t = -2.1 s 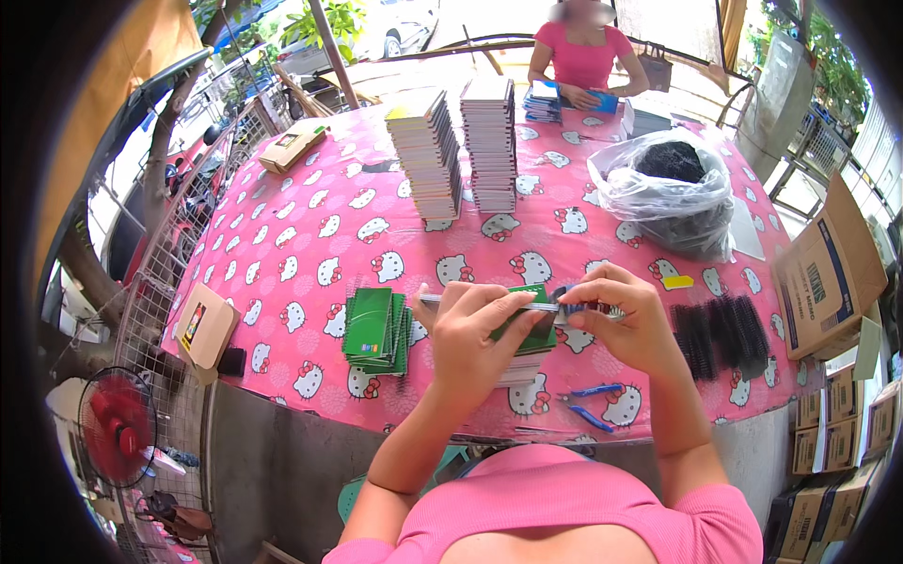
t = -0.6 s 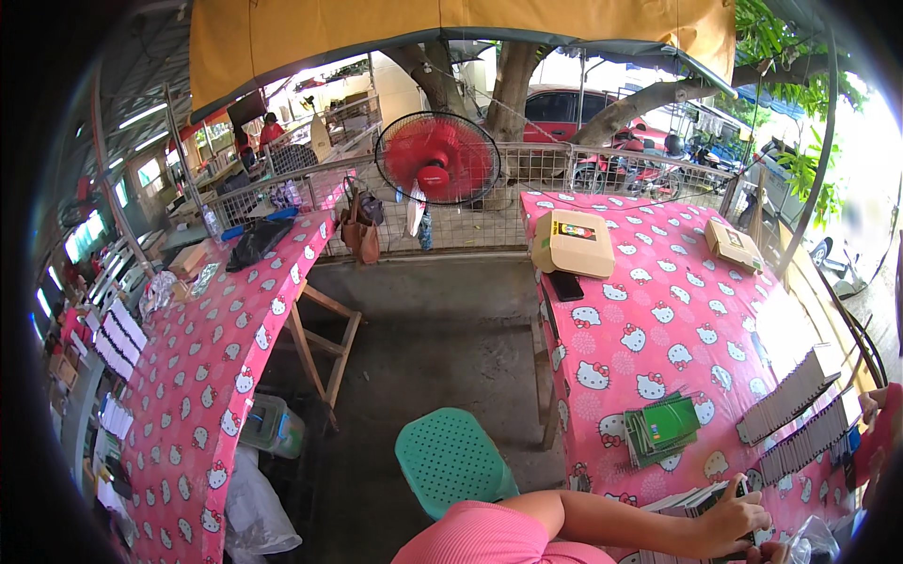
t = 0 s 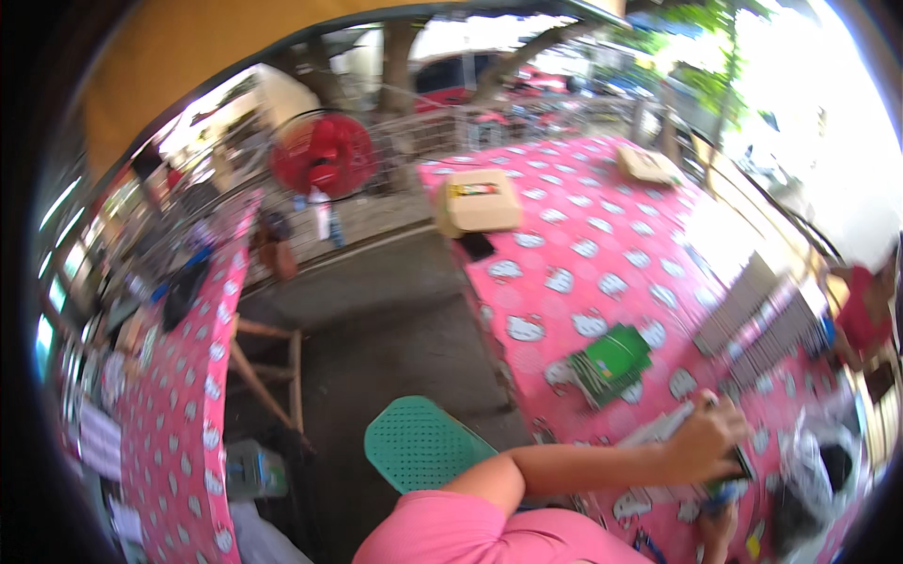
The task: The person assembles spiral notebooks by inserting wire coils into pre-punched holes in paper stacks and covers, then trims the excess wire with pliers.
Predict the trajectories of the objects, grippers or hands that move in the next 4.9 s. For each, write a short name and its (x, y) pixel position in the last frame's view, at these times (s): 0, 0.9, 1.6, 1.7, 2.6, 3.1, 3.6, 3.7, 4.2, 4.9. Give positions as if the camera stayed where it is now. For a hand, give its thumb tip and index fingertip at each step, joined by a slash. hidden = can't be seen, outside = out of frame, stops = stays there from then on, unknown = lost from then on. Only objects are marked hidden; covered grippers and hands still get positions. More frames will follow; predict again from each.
blue slide sandal: (724, 493) (798, 473) (732, 482) (710, 502) (737, 498) stops
blue-handled pliers: (646, 544) (646, 544) (646, 544) (646, 544) (673, 518) (646, 552) stops
green notebook: (713, 451) (724, 456) (735, 452) (740, 447) (717, 450) (635, 354) stops
green notebook: hidden (716, 463) (716, 463) (716, 463) (716, 463) (716, 463) (734, 452) (736, 445) (748, 463) (745, 464)
black wire coil: hidden (748, 463) (746, 446) (753, 444) (727, 466) hidden hidden hidden hidden hidden
black wire coil: hidden hidden hidden hidden hidden hidden hidden hidden outside (749, 500)
left hand: (735, 465)/(742, 440) (725, 438)/(741, 409) (724, 428)/(731, 410) (734, 434)/(737, 416) (693, 473)/(698, 473) (660, 322)/(670, 309) (712, 415)/(733, 362) (708, 453)/(741, 410) (741, 460)/(746, 453) (736, 470)/(740, 452)
right hand: (710, 504)/(723, 496) (770, 463)/(785, 443) (730, 499)/(747, 490) (694, 521)/(716, 511) (687, 518)/(667, 508) (711, 497)/(717, 494) (724, 477)/(746, 476) (715, 462)/(736, 462) (707, 552)/(724, 547) (741, 497)/(757, 487)

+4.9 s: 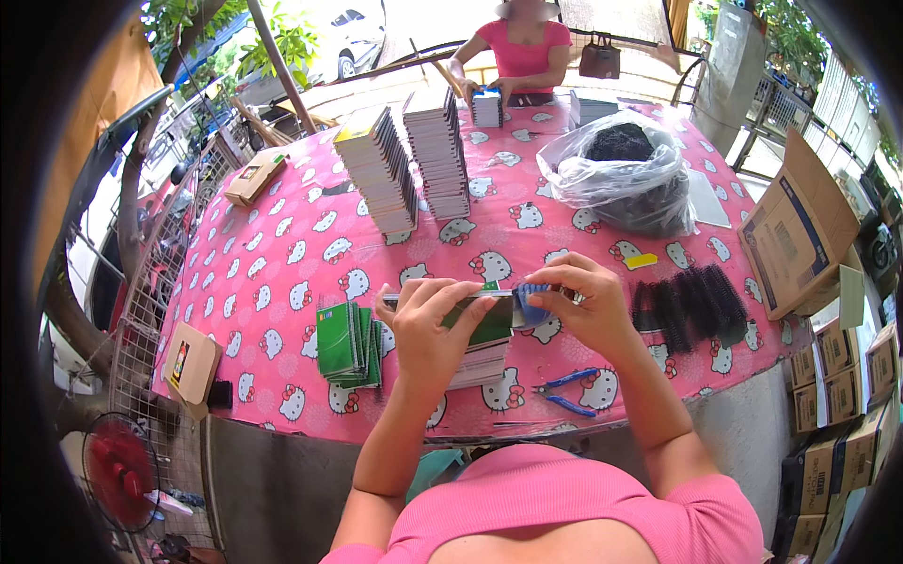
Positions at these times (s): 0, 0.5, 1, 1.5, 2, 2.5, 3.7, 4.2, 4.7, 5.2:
blue slide sandal: (536, 303) (536, 303) (536, 303) (536, 303) (536, 303) (536, 303) (490, 236) (468, 236) (547, 302) (547, 302)
blue-handled pliers: (564, 391) (564, 391) (564, 391) (564, 391) (564, 391) (564, 391) (564, 391) (564, 391) (564, 391) (495, 369)
green notebook: (466, 309) (463, 311) (467, 312) (463, 313) (471, 316) (465, 315) (457, 299) (466, 293) (422, 303) (443, 313)
black wire coil: (543, 293) (539, 291) (538, 296) (510, 297) (500, 301) (540, 305) (462, 279) (463, 274) (450, 294) (468, 313)
left hand: (489, 302)/(472, 288) (489, 303)/(476, 289) (494, 304)/(480, 290) (482, 309)/(473, 291) (485, 312)/(472, 296) (479, 315)/(469, 296) (424, 286)/(399, 261) (419, 292)/(406, 262) (455, 346)/(440, 340) (462, 353)/(450, 346)
right hand: (533, 301)/(533, 279) (530, 297)/(523, 285) (517, 290)/(520, 279) (501, 307)/(511, 286) (494, 305)/(505, 296) (543, 257)/(546, 242) (515, 260)/(487, 232) (505, 248)/(487, 222) (557, 382)/(562, 344) (497, 381)/(503, 341)

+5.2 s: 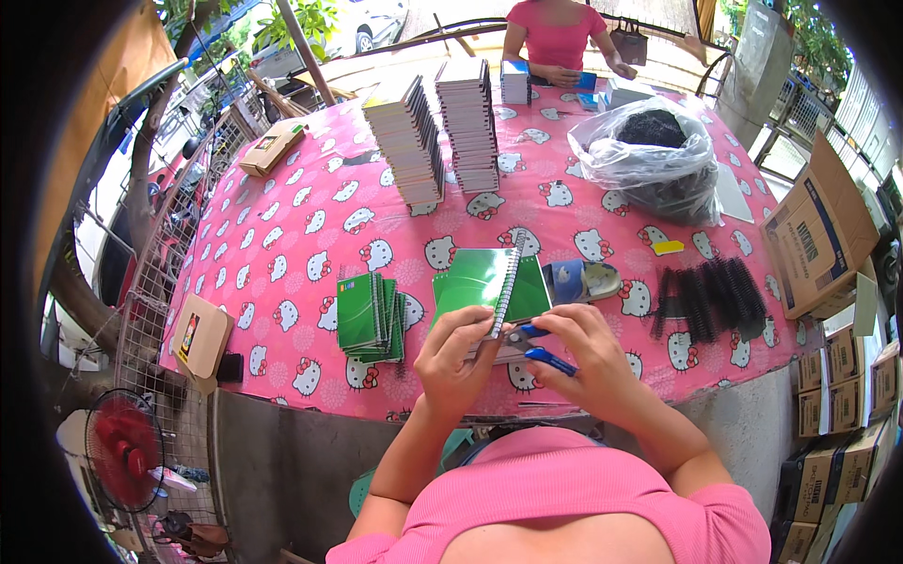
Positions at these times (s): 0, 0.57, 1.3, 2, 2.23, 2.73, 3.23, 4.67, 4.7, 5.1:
blue-handled pliers: (539, 347) (572, 358) (614, 351) stops
green notebook: (480, 286) (337, 287) (358, 300) stops
green notebook: (528, 292) (528, 292) (528, 292) (491, 296) (505, 284) (474, 278) (490, 276) (493, 293) stops
black wire coil: (506, 288) (361, 290) hidden hidden hidden hidden hidden hidden hidden hidden
black wire coil: hidden hidden hidden hidden hidden hidden (663, 305) (564, 270) stops
left hand: (497, 329)/(486, 322) (309, 314)/(317, 323) (438, 546)/outside unknown
right hand: (534, 360)/(543, 318) (568, 374)/(576, 345) (579, 297)/(594, 268) (538, 272)/(546, 265) (531, 278)/(543, 257) (501, 285)/(516, 257) (653, 274)/(672, 273) (562, 270)/(544, 261) (562, 268)/(545, 261) (545, 275)/(546, 259)

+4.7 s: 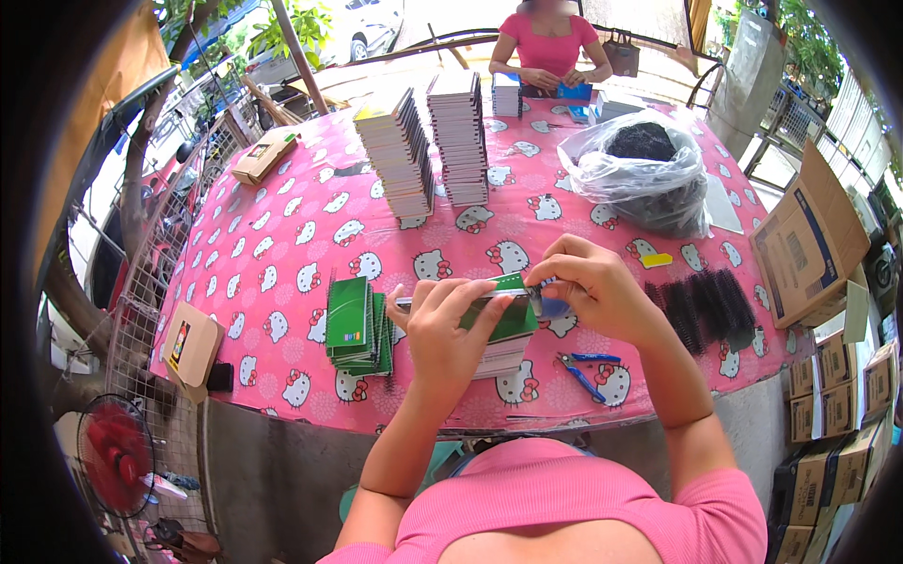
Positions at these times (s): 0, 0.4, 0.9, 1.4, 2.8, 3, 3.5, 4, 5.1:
blue slide sandal: (552, 302) (552, 302) (552, 302) (577, 249) (574, 296) stops
blue-handled pliers: (584, 369) (584, 369) (584, 369) (584, 369) (584, 369) (574, 367) (535, 373) (515, 383) (590, 355)
green notebook: (480, 309) (481, 306) (478, 313) (484, 311) (460, 269) (480, 295) (480, 299) (479, 304) (360, 320)
black wire coil: (550, 286) (546, 290) (567, 307) (566, 300) (504, 272) (509, 295) (505, 305) (504, 311) hidden
left hand: (506, 300)/(488, 287) (500, 304)/(489, 287) (498, 312)/(488, 286) (498, 307)/(480, 288) (472, 336)/(480, 334) (487, 349)/(494, 335) (505, 346)/(482, 345) (489, 347)/(483, 345) (347, 305)/(359, 316)
right hand: (549, 284)/(532, 276) (532, 291)/(533, 274) (583, 275)/(583, 248) (572, 264)/(562, 240) (576, 347)/(597, 317) (577, 375)/(593, 355) (536, 390)/(548, 345) (539, 373)/(525, 377) (370, 331)/(390, 321)

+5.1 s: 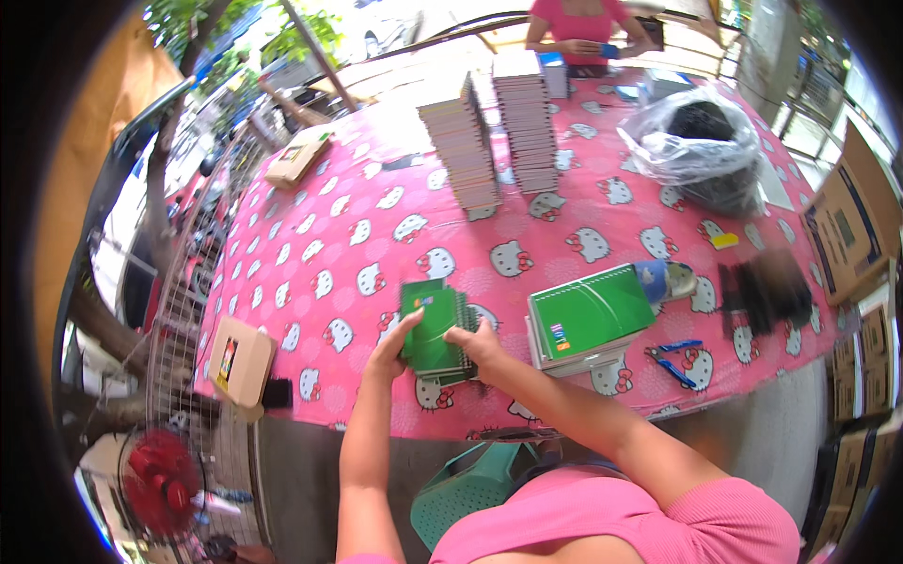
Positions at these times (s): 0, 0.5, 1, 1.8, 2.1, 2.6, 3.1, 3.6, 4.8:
green notebook: (430, 324) (402, 455) (674, 374) hidden hidden hidden hidden hidden hidden
stack of green spiral notebooks: (439, 334) (435, 428) (682, 380) (702, 392) (692, 404) (683, 406) (690, 413) (689, 407) (425, 368)
left hand: (418, 310)/(429, 320) (413, 448)/(416, 409) (676, 383)/(666, 347) (669, 430)/(692, 323) (662, 442)/(696, 338) (655, 437)/(693, 341) (654, 442)/(698, 361) (651, 465)/(659, 340) (470, 314)/(373, 262)
right hand: (444, 335)/(461, 322) (455, 476)/(471, 368) (675, 404)/(706, 352) (648, 448)/(735, 393) (648, 440)/(716, 400) (633, 440)/(677, 402) (643, 434)/(681, 391) (671, 417)/(712, 361) (626, 285)/(636, 262)

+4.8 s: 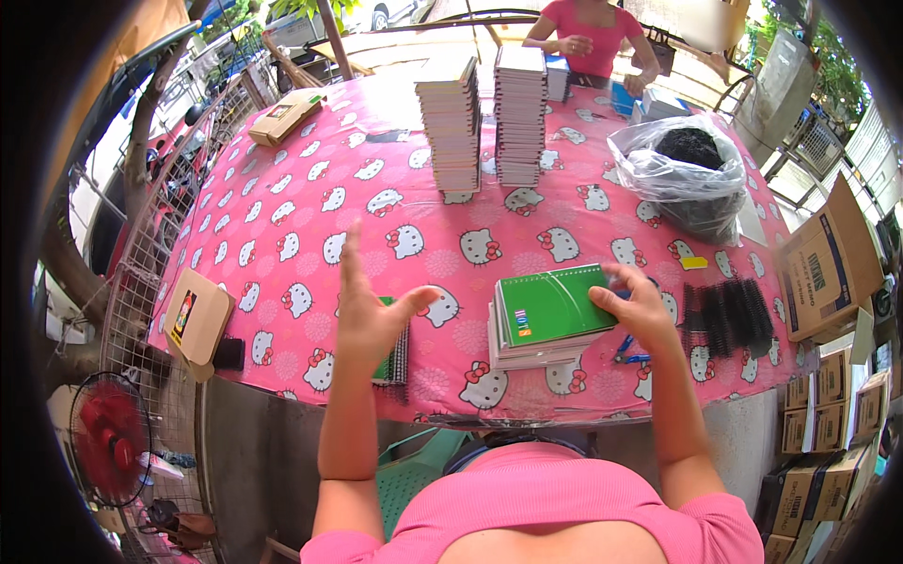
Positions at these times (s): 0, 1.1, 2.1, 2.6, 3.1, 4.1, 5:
blue slide sandal: (627, 290) (627, 290) hidden hidden (624, 263) (584, 218) (640, 268)
blue-handled pliers: (631, 351) (631, 351) (631, 351) (631, 351) (631, 351) (631, 351) (648, 344)
black wire coil: hidden (695, 300) (631, 281) (614, 283) (638, 295) (572, 280) (586, 294)
left hand: (442, 292)/(351, 225) (591, 287)/(583, 266) (579, 292)/(578, 272) (588, 293)/(582, 278) (584, 295)/(573, 275) (505, 289)/(495, 257) (576, 335)/(571, 331)
right hand: (598, 288)/(611, 269) (680, 278)/(673, 255) (616, 283)/(619, 270) (605, 284)/(615, 282) (630, 287)/(640, 269) (605, 223)/(600, 202) (636, 354)/(642, 329)

